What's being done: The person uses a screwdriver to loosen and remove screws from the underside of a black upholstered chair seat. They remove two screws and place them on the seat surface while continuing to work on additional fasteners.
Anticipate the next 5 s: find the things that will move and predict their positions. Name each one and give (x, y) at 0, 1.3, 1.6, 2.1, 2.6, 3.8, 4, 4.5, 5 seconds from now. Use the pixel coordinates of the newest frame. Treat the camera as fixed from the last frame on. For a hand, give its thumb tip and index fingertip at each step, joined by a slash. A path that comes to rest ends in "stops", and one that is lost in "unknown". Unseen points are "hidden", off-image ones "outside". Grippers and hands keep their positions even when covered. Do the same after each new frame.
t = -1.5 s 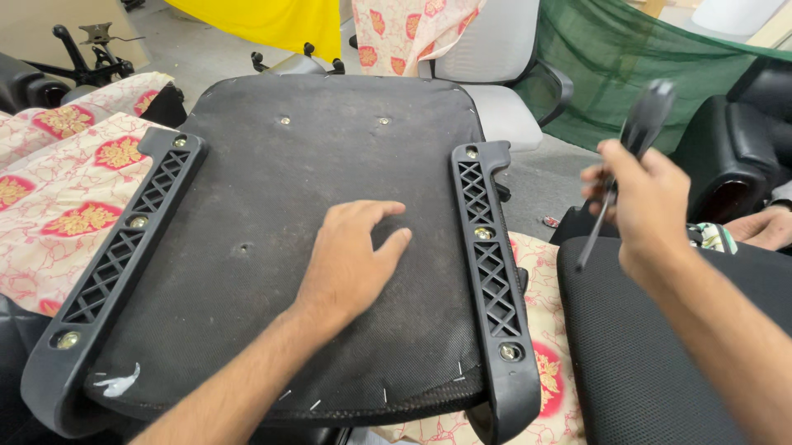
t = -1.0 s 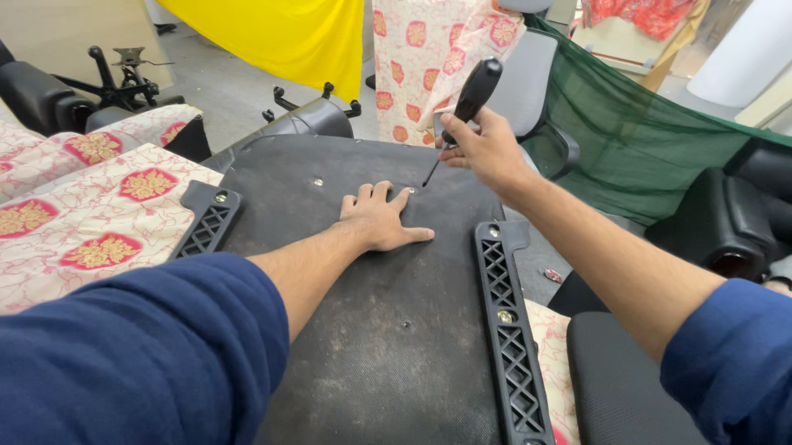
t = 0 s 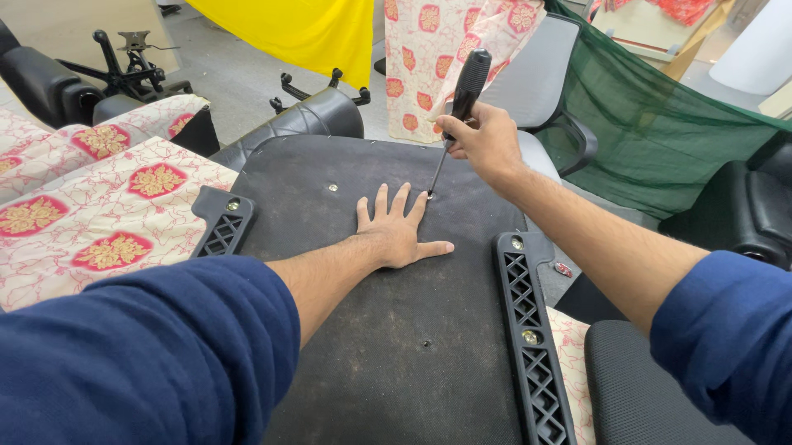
black-handled screwdriver: (457, 119) (443, 126) (442, 123) (445, 123) (441, 123) (461, 126) (462, 126) (488, 158) (477, 219)
right hand: (441, 119)/(444, 123) (428, 144)/(426, 133) (427, 132)/(427, 132) (431, 134)/(443, 129) (434, 137)/(435, 128) (447, 138)/(447, 122) (447, 138)/(447, 125) (480, 146)/(481, 149) (465, 199)/(466, 208)

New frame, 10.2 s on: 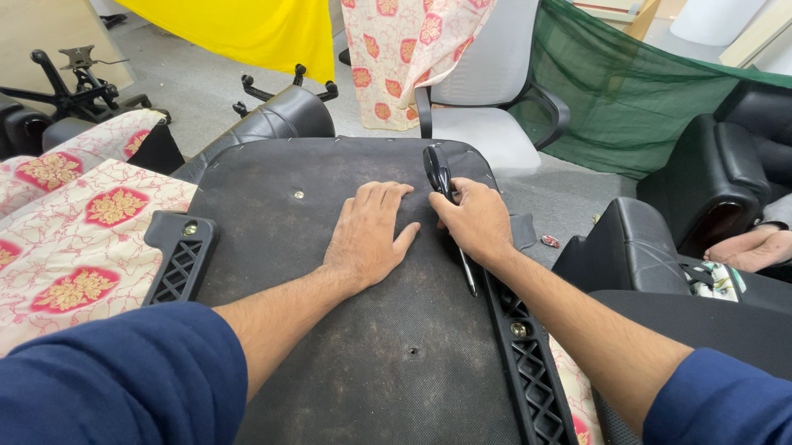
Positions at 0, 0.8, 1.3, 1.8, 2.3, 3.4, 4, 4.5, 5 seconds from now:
left hand: (414, 229)/(404, 187) (417, 228)/(407, 183) (416, 227)/(405, 183) (415, 226)/(403, 184) (409, 212)/(400, 175) (407, 188)/(388, 174) (410, 181)/(385, 178) (402, 195)/(394, 187) (407, 192)/(403, 179)

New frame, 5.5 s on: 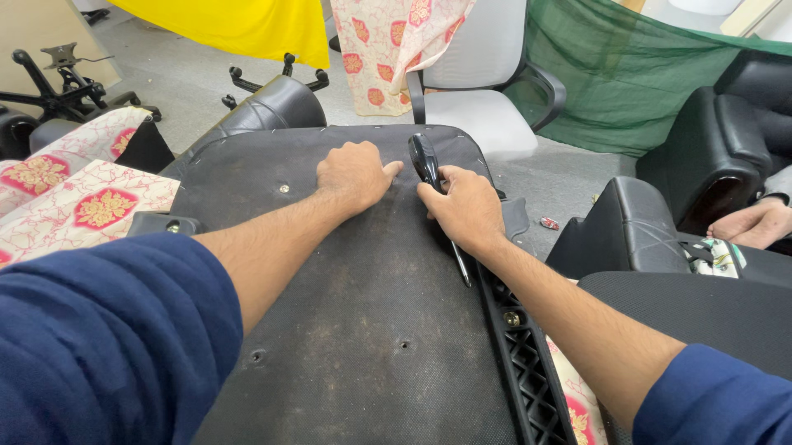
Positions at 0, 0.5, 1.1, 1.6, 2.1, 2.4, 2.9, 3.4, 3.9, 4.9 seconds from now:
left hand: (399, 170)/(369, 172) (397, 180)/(387, 176) (394, 165)/(372, 181) (391, 180)/(389, 168) (391, 165)/(377, 181) (380, 163)/(377, 185) (390, 180)/(385, 176) (395, 162)/(391, 183) (393, 173)/(379, 194) (307, 181)/(313, 185)

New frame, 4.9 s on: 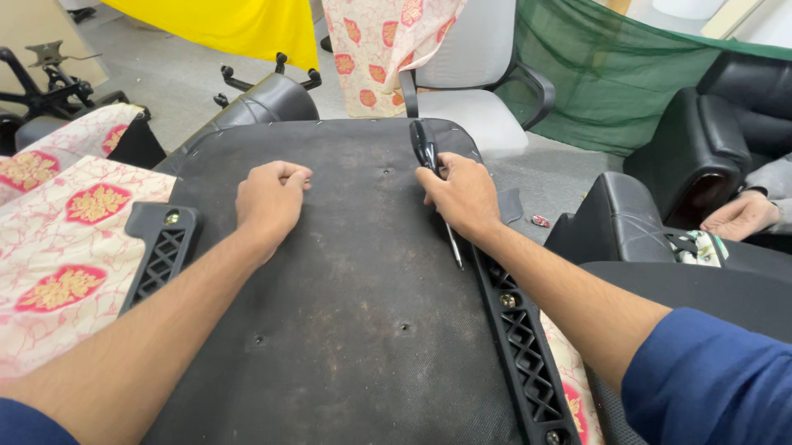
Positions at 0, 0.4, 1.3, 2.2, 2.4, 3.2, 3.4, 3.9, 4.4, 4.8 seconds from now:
black-handled screwdriver: (434, 188) (440, 167) (287, 84) (259, 84) (256, 84) (267, 83) (273, 80) (283, 79) (278, 71) (349, 182)
silver screw: (277, 178) (277, 178) (277, 178) (279, 173) (277, 174) (277, 174) (278, 172) (281, 171) (275, 171) (290, 169)
left hand: (302, 174)/(308, 179) (270, 183)/(275, 176) (288, 182)/(289, 176) (289, 182)/(289, 173) (290, 181)/(287, 173) (290, 183)/(286, 170) (289, 182)/(286, 169) (287, 181)/(281, 170) (285, 184)/(279, 164) (285, 186)/(282, 173)
right hand: (422, 172)/(428, 179) (418, 140)/(425, 150) (266, 77)/(282, 60) (244, 95)/(261, 76) (239, 97)/(253, 77) (266, 96)/(262, 84) (262, 98)/(269, 86) (268, 96)/(272, 81) (271, 81)/(271, 72) (328, 163)/(332, 176)

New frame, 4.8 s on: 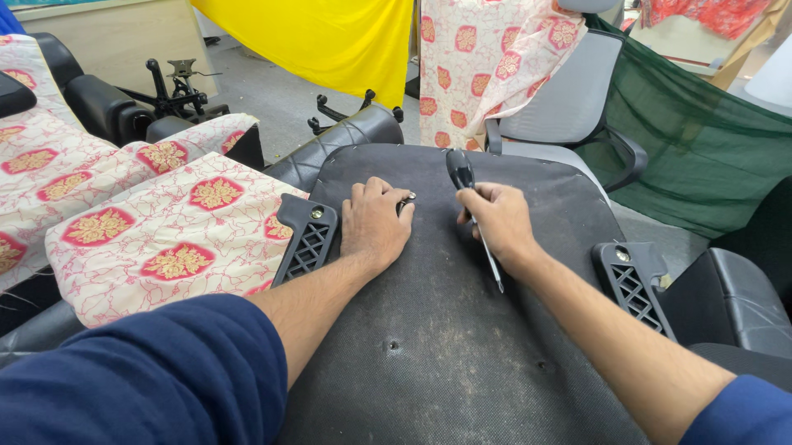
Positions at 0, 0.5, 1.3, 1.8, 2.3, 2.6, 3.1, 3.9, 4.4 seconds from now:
black-handled screwdriver: (474, 214) (465, 229) stops
right hand: (460, 194)/(457, 206) (450, 214)/(457, 207) stops

